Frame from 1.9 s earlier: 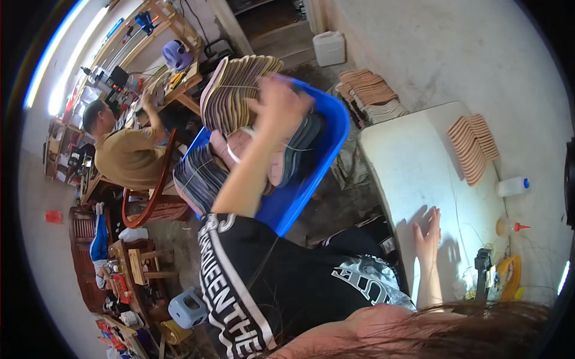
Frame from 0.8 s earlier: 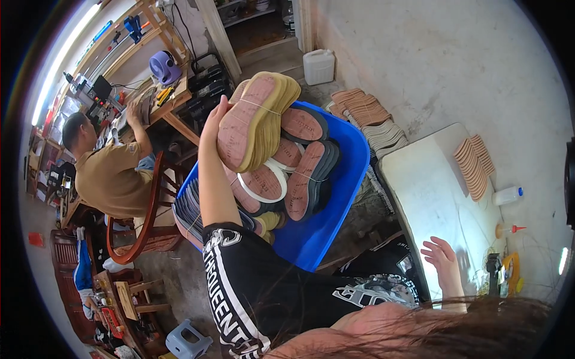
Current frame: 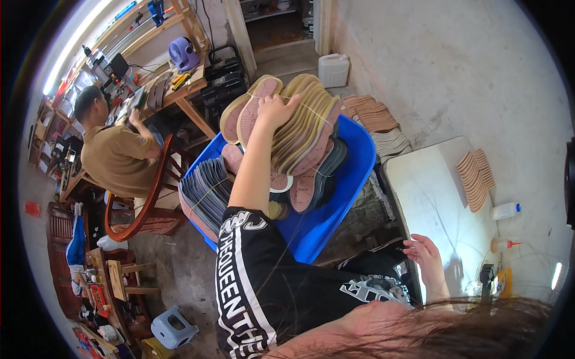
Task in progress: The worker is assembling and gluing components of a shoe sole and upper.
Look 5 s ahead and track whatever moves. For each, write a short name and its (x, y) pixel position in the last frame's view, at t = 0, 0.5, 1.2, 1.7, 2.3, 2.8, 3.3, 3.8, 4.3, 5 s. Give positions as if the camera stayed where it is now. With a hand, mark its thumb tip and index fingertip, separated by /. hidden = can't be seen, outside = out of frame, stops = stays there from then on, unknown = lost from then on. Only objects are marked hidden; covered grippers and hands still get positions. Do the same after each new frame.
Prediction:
bundle of yellow-edged pink insoles: (304, 126) (307, 128) (334, 143) (380, 156) (448, 205) (454, 224) (448, 243) (443, 236) (436, 234) (415, 227)
thin pale rubber band: (311, 110) (315, 112) (341, 134) (377, 175) (465, 187) (463, 211) (456, 225) (448, 222) (440, 223) (421, 218)
left hand: (298, 97)/(279, 100) (312, 93)/(287, 99) (320, 144)/(309, 121) (345, 200)/(352, 141) (440, 158)/(436, 156) (437, 204)/(433, 199) (443, 235)/(440, 194) (436, 236)/(435, 198) (434, 212)/(431, 192) (409, 201)/(412, 194)
right hand: (417, 244)/(412, 237) (404, 236)/(398, 230) (347, 180)/(350, 171) (375, 228)/(380, 192) (437, 251)/(448, 245) (417, 277)/(447, 248) (423, 288)/(432, 267) (419, 285)/(422, 273) (416, 295)/(419, 293) (413, 296)/(416, 293)

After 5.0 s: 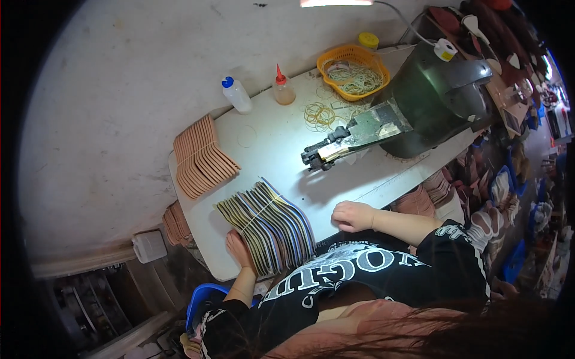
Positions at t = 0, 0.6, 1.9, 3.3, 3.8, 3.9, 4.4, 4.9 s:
bundle of yellow-edged pink insoles: (268, 226) (257, 223) (250, 227) (260, 216) (243, 224) stops
pink insole with yellow edge: hidden hidden hidden (294, 214) (292, 203) (308, 201) (320, 180) (328, 190)
thin pale rubber band: (259, 213) (247, 208) (246, 225) hidden hidden hidden hidden hidden
left hand: (243, 235)/(237, 230) (232, 231)/(229, 228) (290, 254)/(243, 237) (291, 245)/(252, 223) (284, 206)/(262, 195) (292, 193)/(295, 185) (326, 187)/(317, 178) (321, 169)/(314, 156)
right hand: (341, 227)/(339, 222) (340, 226)/(336, 224) (264, 224)/(263, 218) (302, 233)/(304, 232) (326, 242)/(312, 225) (336, 215)/(315, 214) (334, 200)/(334, 203) (334, 182)/(331, 199)

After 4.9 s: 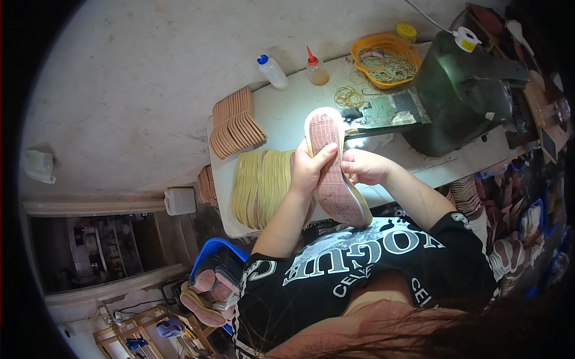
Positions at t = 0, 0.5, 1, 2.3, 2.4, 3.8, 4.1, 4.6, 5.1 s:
pink insole with yellow edge: (334, 167) (323, 146) (338, 144) (328, 132) (327, 132) (347, 156) (341, 148) (338, 131) (335, 129)
left hand: (329, 145)/(326, 133) (326, 123)/(312, 113) (332, 111)/(323, 109) (329, 132)/(328, 118) (329, 131)/(326, 118) (341, 147)/(320, 157) (330, 131)/(312, 142) (322, 109)/(313, 120) (335, 123)/(338, 116)
right hand: (340, 159)/(337, 176) (335, 163)/(334, 168) (351, 158)/(345, 161) (336, 144)/(325, 149) (335, 144)/(325, 147) (352, 156)/(347, 164) (350, 155)/(345, 160) (346, 166)/(336, 174) (341, 140)/(328, 146)

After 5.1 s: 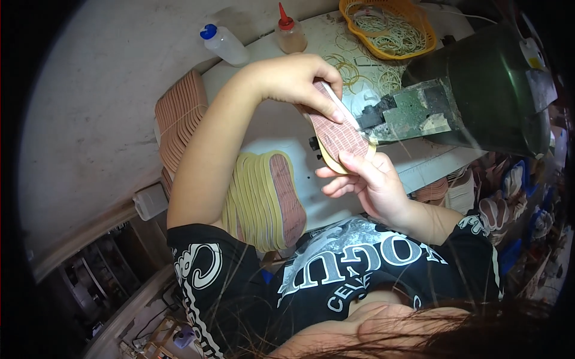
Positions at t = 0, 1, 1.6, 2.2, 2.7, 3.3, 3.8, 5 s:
pink insole with yellow edge: (335, 130) (293, 182) (371, 198) (347, 154) (314, 231) (326, 230) (329, 235) (317, 225)
left hand: (334, 121)/(333, 104) (319, 135)/(308, 138) (342, 142)/(339, 161) (306, 102)/(297, 124) (300, 209)/(302, 189) (336, 226)/(322, 215) (328, 217)/(317, 201) (326, 207)/(319, 188)
right hand: (349, 153)/(328, 157) (348, 136)/(333, 144) (364, 169)/(357, 172) (373, 162)/(356, 164) (330, 233)/(340, 203) (352, 219)/(361, 216) (350, 217)/(354, 216) (347, 213)/(348, 207)

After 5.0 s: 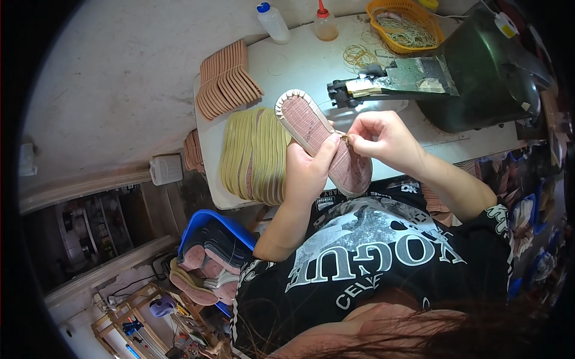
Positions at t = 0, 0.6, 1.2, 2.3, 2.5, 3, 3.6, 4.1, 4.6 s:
pink insole with yellow edge: (323, 144) (325, 134) (328, 133) (361, 102) (340, 91) (342, 143) (360, 131) stops
pink insole with yellow edge: (308, 151) (308, 151) (308, 151) (308, 151) (308, 151) (300, 141) (292, 145) (357, 152) (343, 108)
left hand: (334, 138)/(330, 125) (330, 130)/(338, 132) (332, 129)/(340, 129) (346, 61)/(331, 69) (316, 51)/(307, 64) (313, 150)/(282, 127) (303, 159)/(283, 141) (355, 142)/(353, 125) (348, 96)/(334, 86)
right hand: (352, 146)/(353, 144) (354, 150)/(356, 143) (351, 144)/(358, 139) (387, 123)/(373, 131) (360, 101)/(350, 112) (352, 162)/(354, 171) (325, 182)/(318, 166) (362, 159)/(344, 162) (351, 139)/(348, 141)

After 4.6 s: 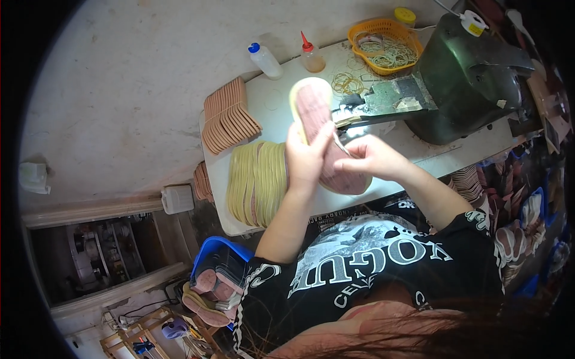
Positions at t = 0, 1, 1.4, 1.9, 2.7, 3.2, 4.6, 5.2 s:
pink insole with yellow edge: (325, 139) (338, 118) (334, 117) (323, 114) (347, 154) (346, 141) (327, 107) (325, 111)
left hand: (332, 127)/(321, 118) (323, 92)/(323, 105) (337, 128)/(335, 106) (328, 116)/(309, 112) (334, 123)/(324, 149) (329, 120)/(319, 135) (335, 115)/(327, 106) (334, 115)/(315, 113)
right hand: (339, 166)/(338, 168) (350, 160)/(340, 169) (339, 138)/(328, 147) (339, 122)/(328, 130) (344, 133)/(338, 139) (363, 185)/(358, 186) (340, 119)/(330, 134) (341, 123)/(332, 133)

